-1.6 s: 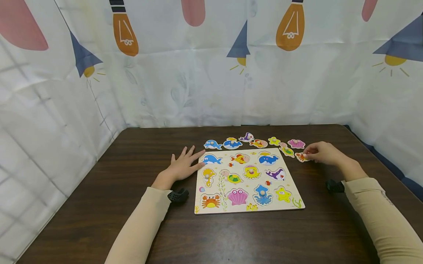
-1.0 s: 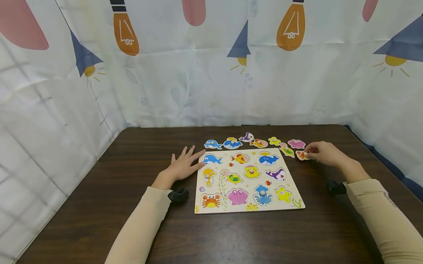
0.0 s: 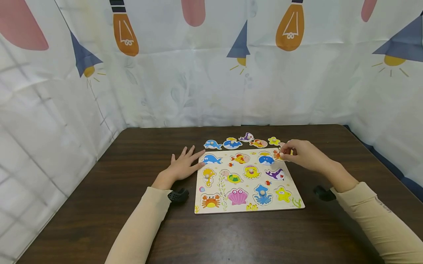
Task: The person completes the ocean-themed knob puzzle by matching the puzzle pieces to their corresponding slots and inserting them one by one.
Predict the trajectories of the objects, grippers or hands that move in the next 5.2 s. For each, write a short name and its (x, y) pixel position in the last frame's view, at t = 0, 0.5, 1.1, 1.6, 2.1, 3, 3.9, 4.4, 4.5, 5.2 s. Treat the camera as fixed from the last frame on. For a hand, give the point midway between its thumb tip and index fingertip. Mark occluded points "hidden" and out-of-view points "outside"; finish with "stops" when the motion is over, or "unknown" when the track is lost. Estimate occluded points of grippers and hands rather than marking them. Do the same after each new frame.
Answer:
orange crab puzzle piece: (279, 155) (261, 162) (239, 174) (224, 182) (213, 192) (209, 200) stops
right hand: (277, 158) (257, 167) (236, 178) (219, 186) (208, 197) (203, 205) (206, 198) (230, 171) (237, 166) (277, 147)

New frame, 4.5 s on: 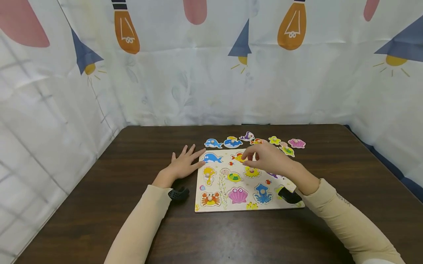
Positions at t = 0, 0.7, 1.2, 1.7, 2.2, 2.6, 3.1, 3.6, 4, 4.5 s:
green turtle puzzle piece: (288, 150) (288, 150) (288, 150) (287, 149) (287, 149) (287, 148) (287, 150) (287, 149) (286, 145) (274, 148)
right hand: (238, 165) (277, 146) (281, 145) (280, 148) (280, 148) (282, 148) (282, 148) (281, 148) (281, 145) (269, 149)

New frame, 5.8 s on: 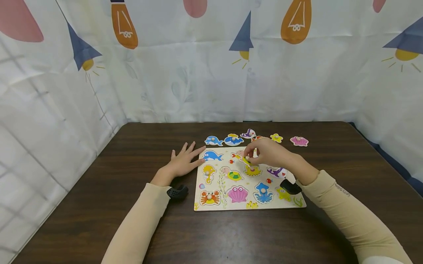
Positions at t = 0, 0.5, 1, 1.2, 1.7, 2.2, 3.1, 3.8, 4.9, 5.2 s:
green turtle puzzle piece: (245, 161) (237, 166) (232, 173) stops
right hand: (242, 162) (232, 168) (228, 174) (226, 176) (225, 176) (223, 176) (225, 175) (250, 153) (285, 136) (291, 136)

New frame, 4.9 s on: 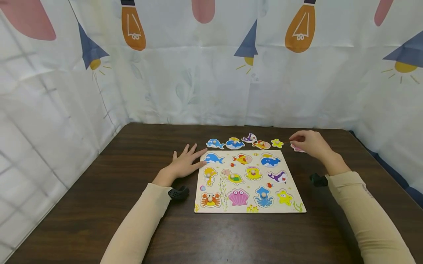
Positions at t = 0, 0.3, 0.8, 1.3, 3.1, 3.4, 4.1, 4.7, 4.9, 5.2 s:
pink shell puzzle piece: (298, 147) (298, 147) (298, 147) (299, 147) (292, 146) (287, 148) (270, 158) (255, 170) (251, 175) (245, 182)
right hand: (287, 141) (292, 142) (296, 143) (297, 145) (287, 145) (282, 148) (264, 160) (249, 173) (245, 177) (239, 185)

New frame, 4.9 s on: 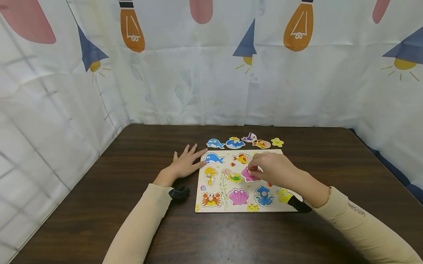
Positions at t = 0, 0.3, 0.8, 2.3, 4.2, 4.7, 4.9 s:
pink shell puzzle piece: (251, 175) (245, 181) (240, 190) (239, 196) stops
right hand: (245, 177) (239, 184) (233, 193) (231, 199) (252, 159) (263, 140) (265, 136)

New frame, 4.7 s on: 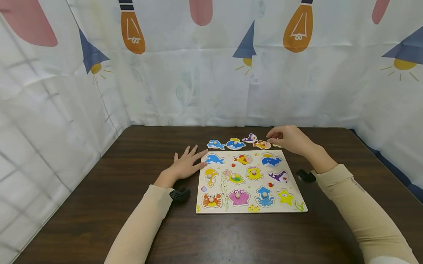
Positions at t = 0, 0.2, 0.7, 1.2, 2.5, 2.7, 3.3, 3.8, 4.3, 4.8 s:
yellow starfish puzzle piece: (277, 144) (277, 144) (277, 144) (278, 142) (278, 139) (276, 143) (277, 160) (277, 176) (284, 188) (285, 193)
right hand: (263, 141) (265, 137) (274, 139) (273, 142) (274, 140) (272, 144) (272, 164) (274, 182) (279, 192) (279, 197)

